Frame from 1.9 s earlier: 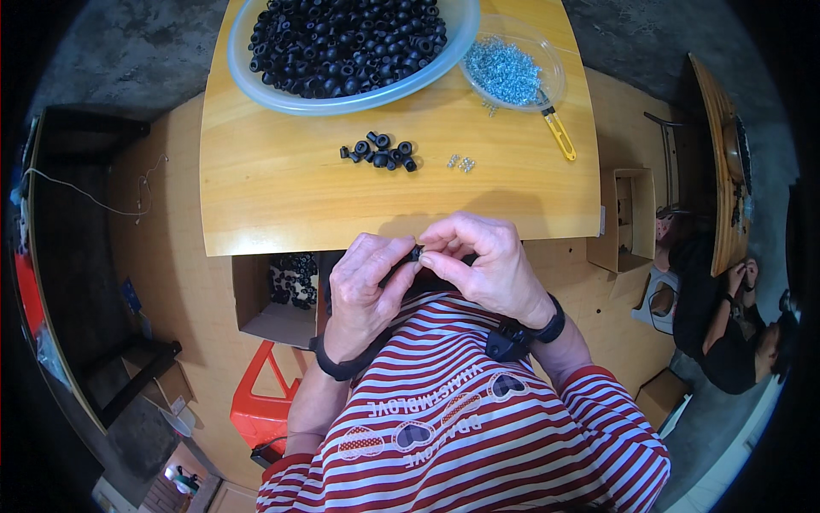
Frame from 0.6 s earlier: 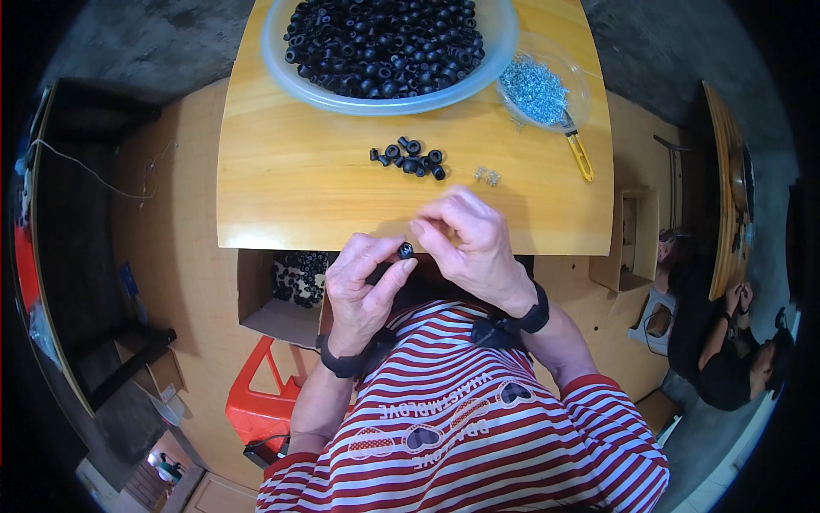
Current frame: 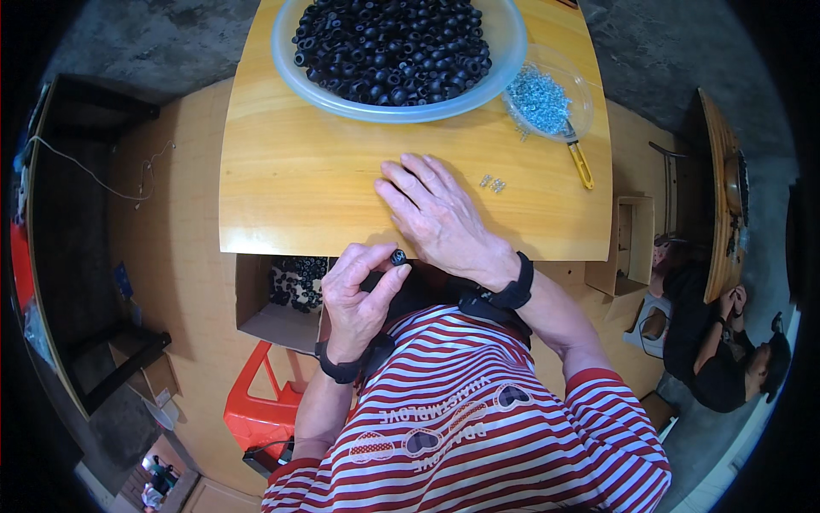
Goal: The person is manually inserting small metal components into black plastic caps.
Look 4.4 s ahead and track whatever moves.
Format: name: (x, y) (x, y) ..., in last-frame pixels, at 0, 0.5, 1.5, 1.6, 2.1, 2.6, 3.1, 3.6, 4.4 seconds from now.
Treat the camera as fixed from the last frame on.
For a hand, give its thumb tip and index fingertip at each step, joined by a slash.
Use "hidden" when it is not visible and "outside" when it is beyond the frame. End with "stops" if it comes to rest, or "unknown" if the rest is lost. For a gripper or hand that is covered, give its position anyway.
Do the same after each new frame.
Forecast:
black plastic cap: (398, 256) (411, 255) (409, 262) (409, 263) (434, 269) (442, 270) (446, 277) (450, 271) (453, 270)
left hand: (402, 269)/(394, 245) (413, 268)/(408, 244) (413, 274)/(406, 250) (413, 274)/(405, 250) (436, 283)/(429, 255) (444, 286)/(440, 258) (449, 292)/(447, 263) (452, 286)/(449, 256) (454, 281)/(451, 257)
right hand: (402, 217)/(389, 183) (440, 230)/(418, 204) (440, 240)/(436, 229) (443, 245)/(436, 234) (475, 257)/(457, 246) (474, 270)/(467, 259) (474, 272)/(471, 261) stops

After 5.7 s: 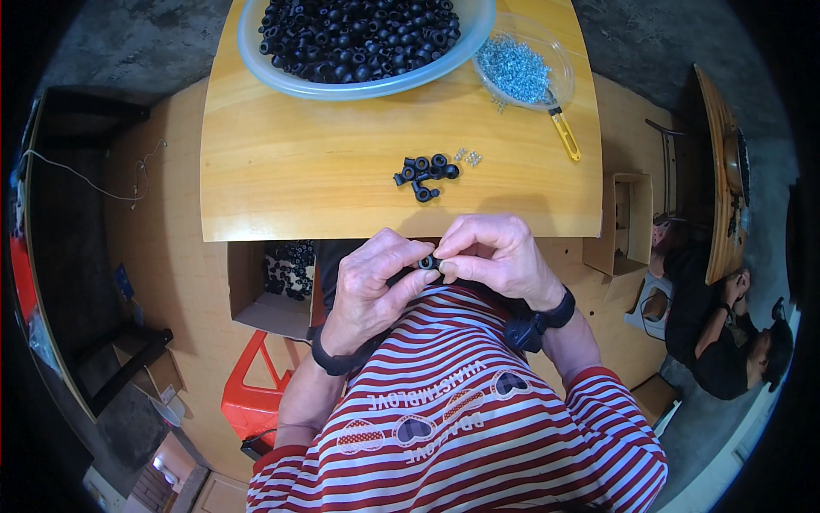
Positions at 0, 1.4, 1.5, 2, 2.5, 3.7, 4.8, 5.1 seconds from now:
black plastic cap: (427, 262) (427, 295) (418, 296) (330, 285) (271, 275) hidden hidden hidden
black plastic cap: (423, 195) (423, 195) (423, 195) (423, 195) (423, 195) (418, 236) (422, 240) (419, 247)
left hand: (434, 276)/(432, 248) (436, 307)/(437, 285) (439, 306)/(440, 286) (430, 306)/(427, 283) (282, 279)/(271, 266) (412, 249)/(409, 223) (425, 258)/(419, 228) (424, 259)/(420, 232)
right hand: (445, 264)/(441, 255) (436, 291)/(412, 293) (436, 297)/(413, 297) (420, 294)/(418, 297) (444, 232)/(455, 233) (444, 233)/(439, 220) (436, 232)/(416, 243) (430, 237)/(416, 253)

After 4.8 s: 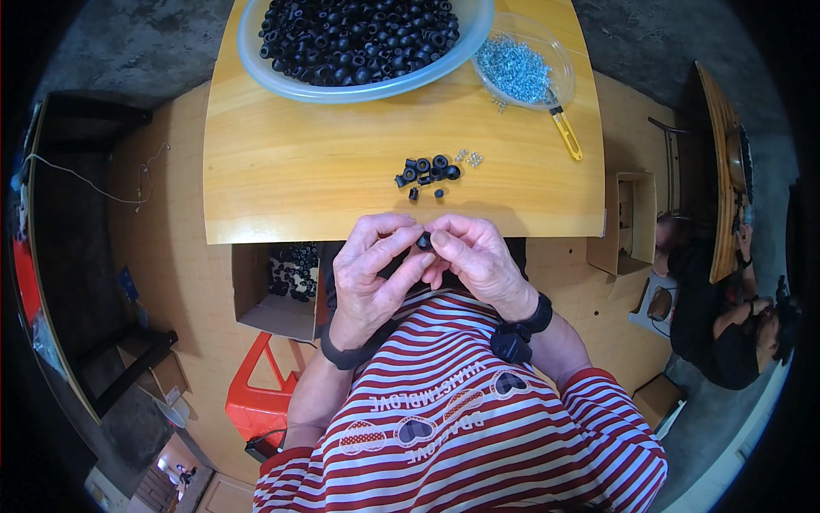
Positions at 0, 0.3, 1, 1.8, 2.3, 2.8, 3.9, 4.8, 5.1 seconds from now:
tangle of small metal springs: (475, 159) (475, 159) (475, 159) (478, 166) (476, 183) (473, 183) (488, 178) (482, 168) (480, 167)
right hand: (438, 232)/(419, 244) (432, 237)/(418, 253) (477, 186)/(480, 178) (478, 175)/(481, 158) (477, 198)/(494, 169) (483, 193)/(487, 186) (488, 193)/(496, 176) (481, 185)/(494, 182) (482, 181)/(491, 174)

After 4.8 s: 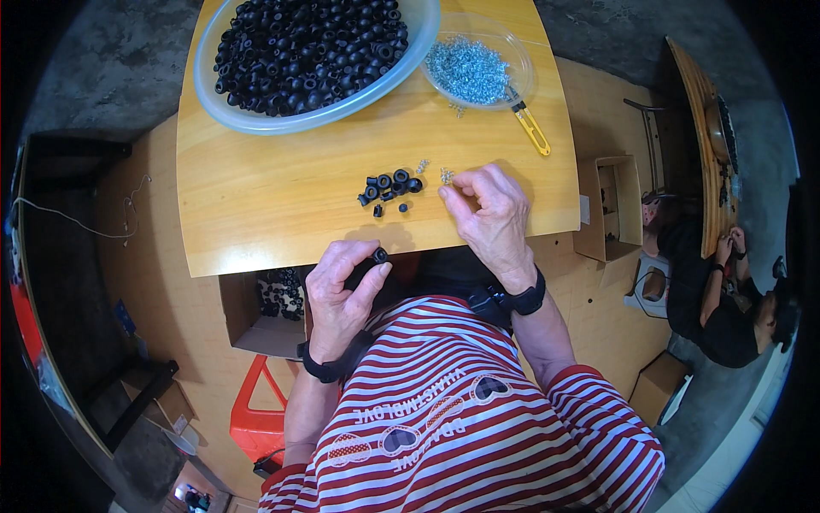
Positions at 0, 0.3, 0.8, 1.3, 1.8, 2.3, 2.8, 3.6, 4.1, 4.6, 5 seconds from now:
black plastic cap: hidden hidden (379, 258) (384, 252) (383, 255) (390, 263) (391, 262) (396, 271) (390, 261) (386, 261) (393, 266)
small black plastic plunger: (402, 208) (402, 208) (402, 208) (402, 208) (402, 208) (402, 208) (402, 208) (402, 208) (402, 208) (403, 215) (417, 247)
small metal spring: hidden hidden (454, 178) (464, 175) (442, 217) (407, 266) (395, 262) (392, 260) (391, 259) (387, 260) (394, 265)
right hand: (448, 192)/(460, 188) (448, 188)/(456, 181) (454, 193)/(463, 179) (463, 182)/(468, 173) (450, 214)/(449, 208) (418, 261)/(411, 252) (405, 264)/(406, 257) (402, 267)/(399, 267) (398, 250)/(401, 251) (412, 220)/(414, 208) (427, 254)/(417, 242)

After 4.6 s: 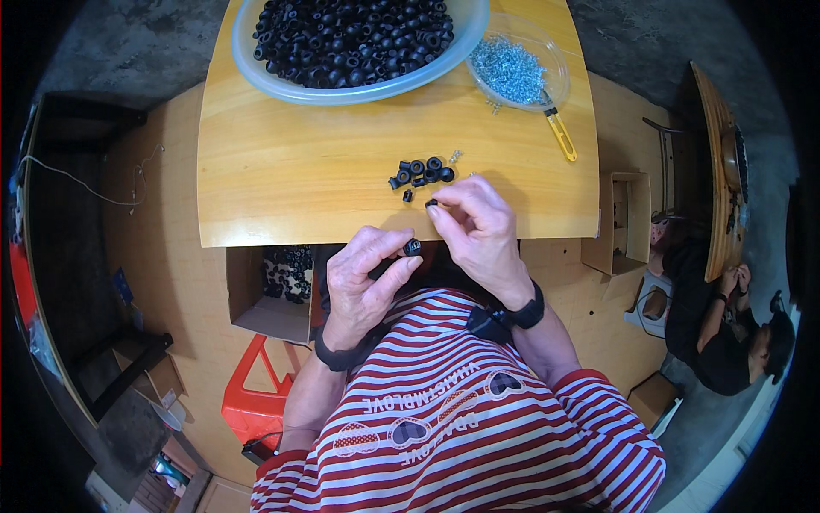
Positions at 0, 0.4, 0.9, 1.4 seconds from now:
small black plastic plunger: (432, 203) (446, 236) (447, 241) (442, 251)
right hand: (439, 210)/(443, 198) (453, 244)/(445, 230) (454, 247)/(444, 233) (452, 252)/(444, 242)

